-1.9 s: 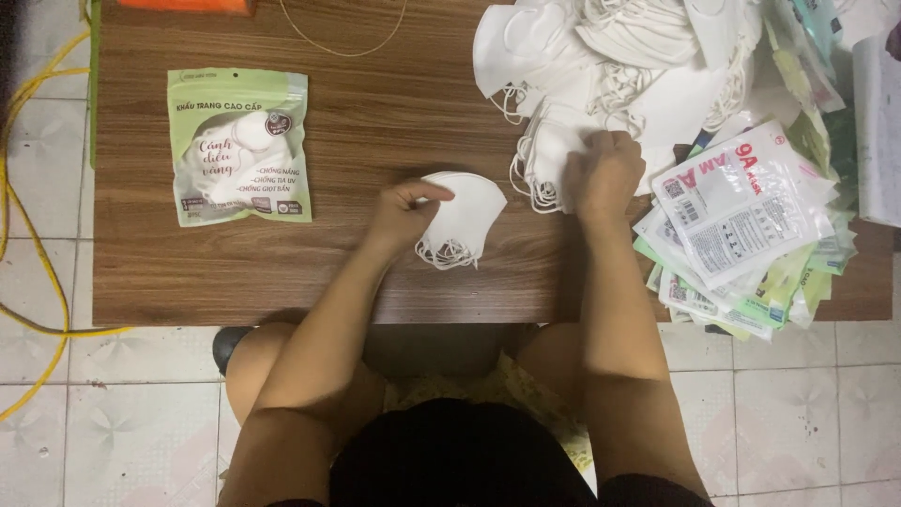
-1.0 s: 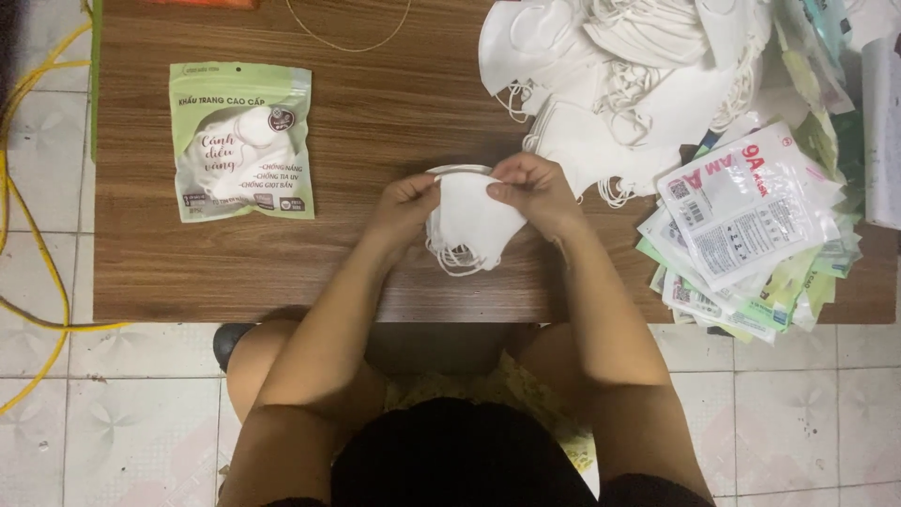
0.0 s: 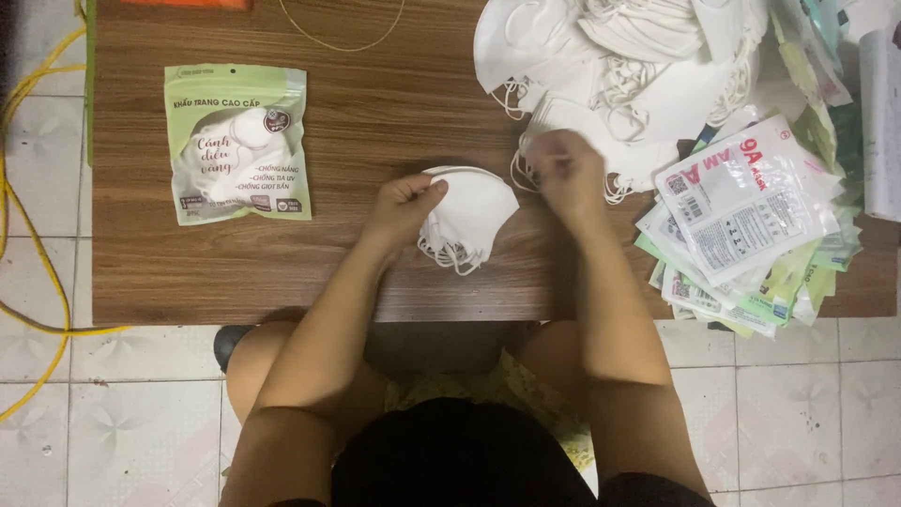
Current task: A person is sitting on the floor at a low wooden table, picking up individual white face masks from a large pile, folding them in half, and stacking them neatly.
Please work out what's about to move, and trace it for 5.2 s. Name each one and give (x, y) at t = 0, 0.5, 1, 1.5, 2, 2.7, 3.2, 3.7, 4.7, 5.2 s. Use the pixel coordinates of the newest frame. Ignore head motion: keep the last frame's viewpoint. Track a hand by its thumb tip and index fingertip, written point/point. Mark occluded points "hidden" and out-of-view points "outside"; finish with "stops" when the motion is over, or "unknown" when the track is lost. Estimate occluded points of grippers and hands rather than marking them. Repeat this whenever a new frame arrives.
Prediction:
white face mask: hidden (559, 142) (565, 141) (479, 205) (470, 208) hidden hidden hidden hidden hidden
white face mask: hidden hidden hidden hidden hidden (541, 144) (467, 206) (469, 209) hidden hidden
white face mask: hidden hidden hidden hidden hidden hidden hidden hidden (522, 170) (470, 202)
right hand: (533, 158)/(533, 148) (570, 163)/(592, 136) (585, 139)/(596, 132) (492, 187)/(499, 176) (560, 145)/(571, 129) (575, 140)/(577, 136) (486, 192)/(491, 184) (572, 157)/(601, 127) (550, 152)/(555, 139) (493, 180)/(495, 163)

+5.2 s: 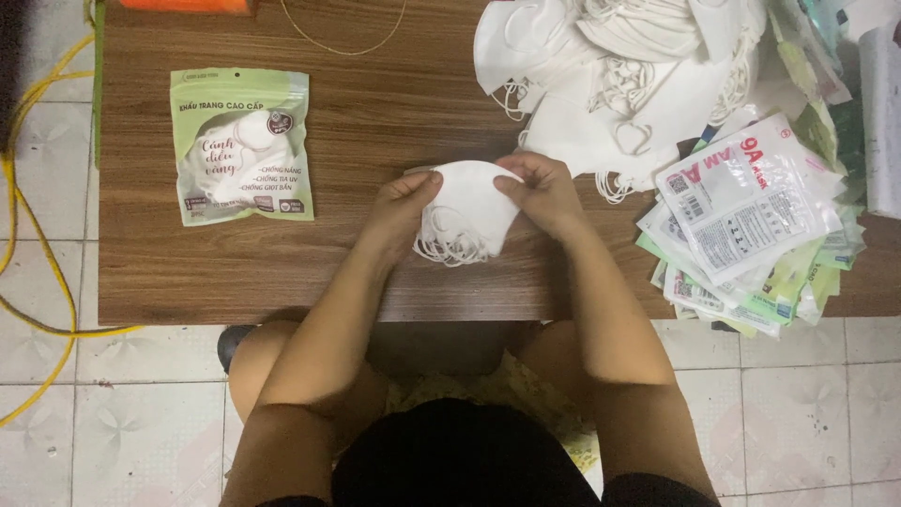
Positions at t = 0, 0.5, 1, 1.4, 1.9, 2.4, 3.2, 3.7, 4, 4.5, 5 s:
white face mask: hidden hidden hidden hidden (557, 144) (535, 171) (472, 196) (470, 201) (470, 202) hidden hidden
white face mask: hidden hidden hidden hidden hidden hidden hidden hidden hidden (554, 125) (474, 201)
left hand: (435, 180)/(444, 178) (429, 178)/(436, 179) (442, 182)/(444, 183) (436, 182)/(440, 177) (431, 175)/(443, 176) (424, 174)/(435, 171) (422, 176)/(436, 172) (428, 170)/(438, 172) (442, 188)/(435, 150) (439, 202)/(453, 188) (449, 180)/(454, 189)
right hand: (494, 181)/(496, 164) (497, 171)/(499, 168) (492, 184)/(492, 181) (567, 154)/(586, 129) (579, 152)/(594, 143) (562, 143)/(581, 131) (496, 167)/(508, 159) (491, 177)/(498, 172) (536, 152)/(549, 135) (584, 131)/(589, 124) (488, 186)/(492, 181)

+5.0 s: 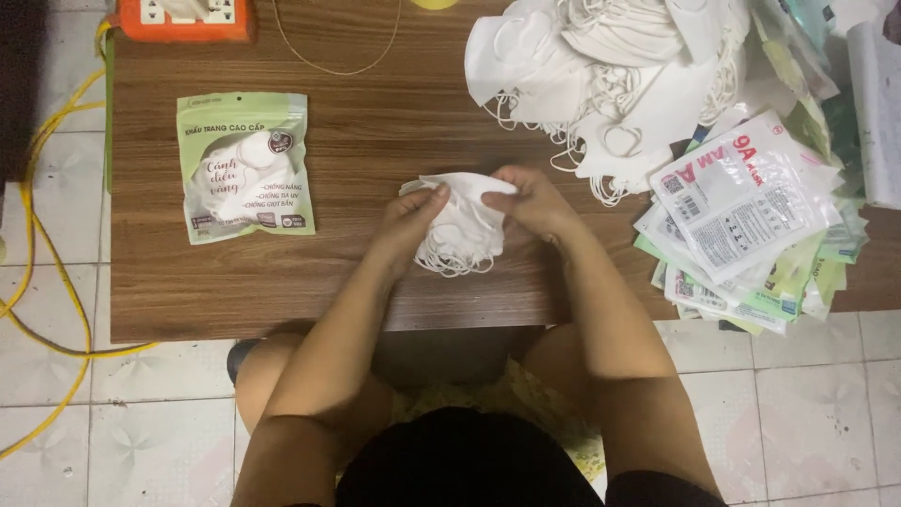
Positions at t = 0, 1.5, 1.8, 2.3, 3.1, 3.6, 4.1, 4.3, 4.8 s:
stack of white face masks: (459, 223) (458, 223) (450, 224) (455, 210) (462, 215) (449, 214) (447, 206) (411, 174) (400, 169)
white face mask: hidden (535, 153) (486, 170) (458, 193) (463, 204) hidden hidden hidden hidden
left hand: (445, 191)/(450, 200) (438, 193)/(445, 183) (412, 182)/(423, 174) (400, 177)/(418, 170) (414, 183)/(429, 178) (410, 183)/(423, 180) (412, 185)/(419, 177) (359, 158)/(364, 144) (342, 156)/(351, 144)
right hand: (484, 196)/(487, 192) (578, 152)/(584, 136) (527, 169)/(538, 169) (496, 181)/(500, 179) (609, 141)/(619, 123) (463, 234)/(462, 228) (441, 240)/(440, 239) (465, 207)/(461, 201) (443, 227)/(461, 180)

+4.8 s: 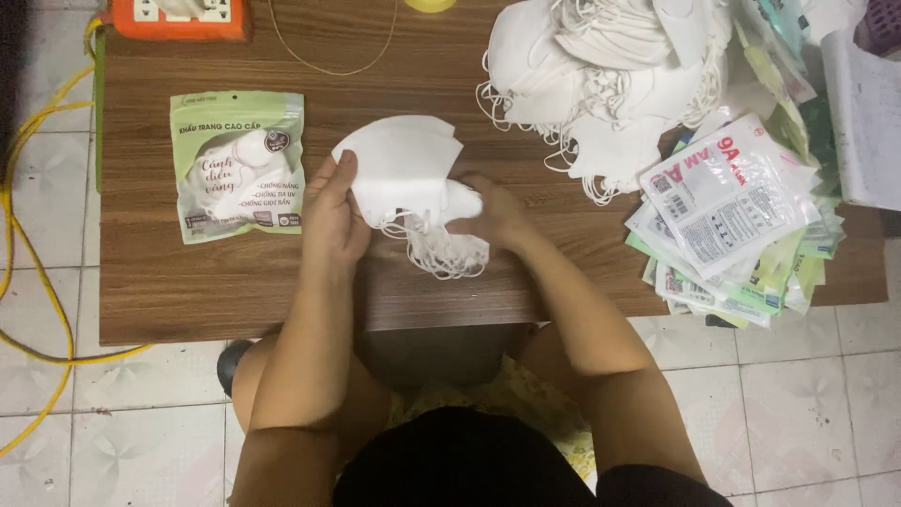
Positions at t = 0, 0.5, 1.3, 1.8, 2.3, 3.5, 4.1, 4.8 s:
stack of white face masks: (401, 170) (426, 195) (431, 208) (452, 218) (456, 219) (435, 212) (457, 223) (454, 224)
white face mask: hidden hidden hidden hidden hidden (481, 214) (461, 221) (458, 221)
left hand: (344, 157)/(351, 146) (385, 171)/(391, 164) (411, 182)/(418, 177) (416, 185)/(431, 184) (429, 200)/(425, 161) (439, 189)/(438, 181) (429, 193)/(435, 194) (427, 193)/(434, 194)
right hand: (442, 228)/(459, 182) (554, 163)/(582, 121) (490, 192)/(490, 188) (472, 202)/(479, 204) (531, 156)/(541, 146) (498, 186)/(504, 177) (555, 168)/(573, 133) (552, 166)/(576, 136)

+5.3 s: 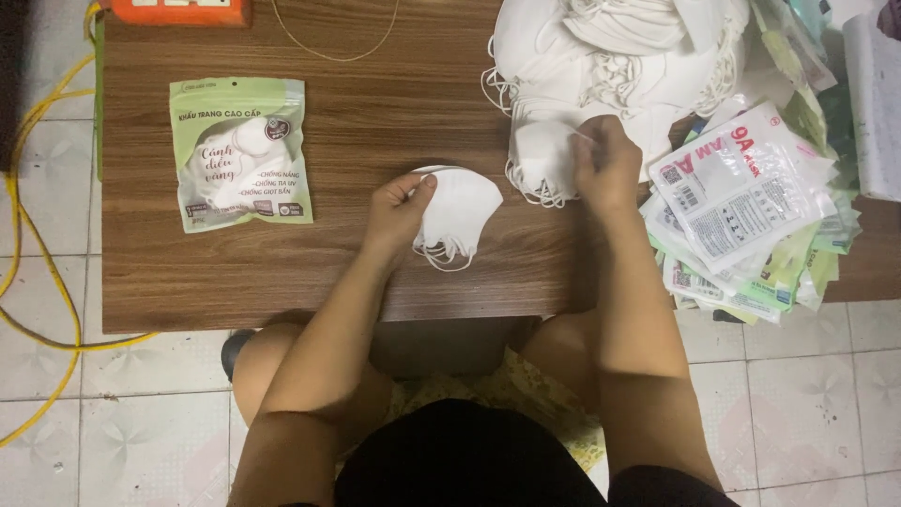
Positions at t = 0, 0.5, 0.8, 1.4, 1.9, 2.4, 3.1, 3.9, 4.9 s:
white face mask: (549, 155) (488, 205) (472, 211) (470, 212) hidden hidden hidden hidden hidden
white face mask: hidden hidden hidden hidden hidden (546, 150) (471, 213) (471, 216) hidden
left hand: (427, 181)/(435, 183) (426, 178)/(436, 179) (426, 177)/(440, 181) (432, 181)/(439, 183) (431, 184)/(437, 184) (426, 182)/(435, 183) (427, 175)/(440, 181) (440, 197)/(439, 177) (441, 182)/(446, 186)
right hand: (578, 140)/(583, 132) (500, 175)/(508, 172) (484, 180)/(494, 177) (557, 158)/(574, 124) (556, 156)/(572, 134) (574, 140)/(574, 133) (481, 186)/(483, 178) (562, 158)/(580, 122) (488, 198)/(494, 184)

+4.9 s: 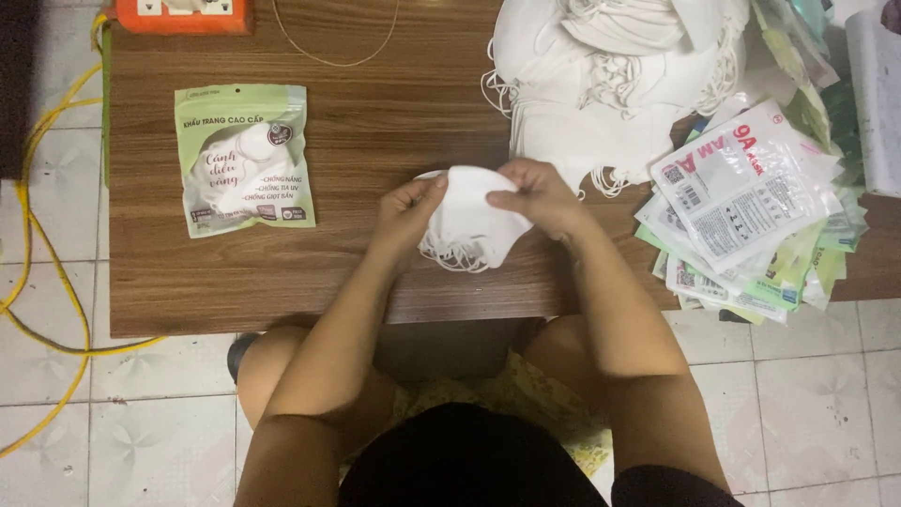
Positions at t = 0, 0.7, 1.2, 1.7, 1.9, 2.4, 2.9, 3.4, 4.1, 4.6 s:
white face mask: hidden hidden (550, 149) (502, 202) (481, 212) (474, 213) hidden hidden hidden hidden
white face mask: hidden hidden hidden hidden hidden hidden hidden (533, 165) (482, 220) (475, 218)
right hand: (488, 199)/(495, 185) (561, 156)/(578, 121) (560, 147)/(573, 136) (507, 182)/(516, 179) (488, 192)/(498, 189) (528, 157)/(529, 151) (556, 161)/(576, 125) (554, 148)/(561, 138) (486, 195)/(492, 188) (560, 159)/(583, 123)

